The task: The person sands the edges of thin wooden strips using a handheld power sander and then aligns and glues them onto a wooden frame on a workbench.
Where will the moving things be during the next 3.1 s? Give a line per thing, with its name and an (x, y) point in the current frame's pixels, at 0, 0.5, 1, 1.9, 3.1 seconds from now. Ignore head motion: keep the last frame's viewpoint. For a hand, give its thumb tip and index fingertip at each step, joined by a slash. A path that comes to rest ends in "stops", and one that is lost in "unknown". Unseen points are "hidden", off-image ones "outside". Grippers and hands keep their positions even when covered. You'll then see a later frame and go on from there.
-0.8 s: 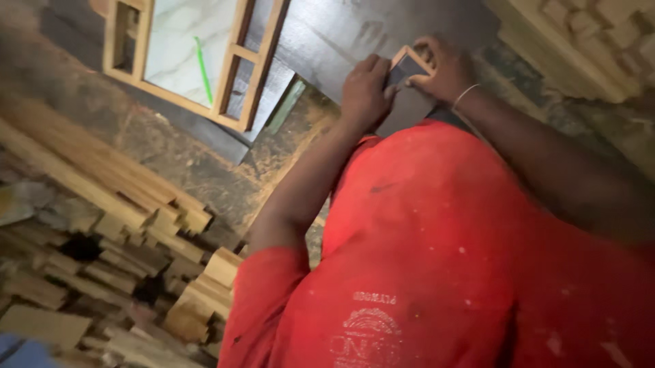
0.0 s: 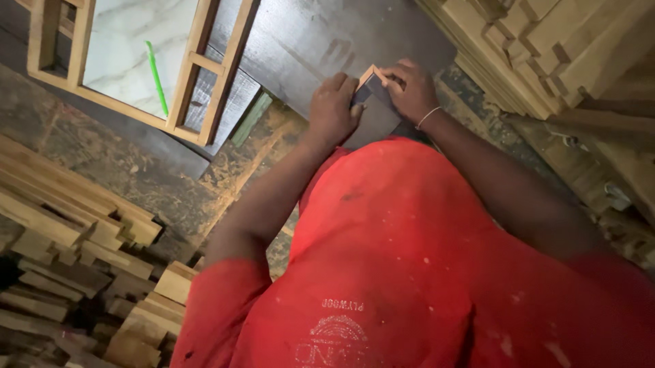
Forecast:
short thin wooden strip: (364, 77) (367, 78) (369, 79) (391, 98) (363, 160)
short thin wooden strip: (382, 78) (387, 83) (389, 84) (406, 105) hidden
left hand: (361, 107)/(357, 86) (363, 105)/(358, 82) (360, 96)/(361, 82) (378, 114)/(378, 103) (372, 178)/(359, 145)
right hand: (384, 84)/(381, 73) (389, 84)/(389, 77) (389, 90)/(389, 78) (404, 102)/(406, 96) (379, 167)/(361, 154)

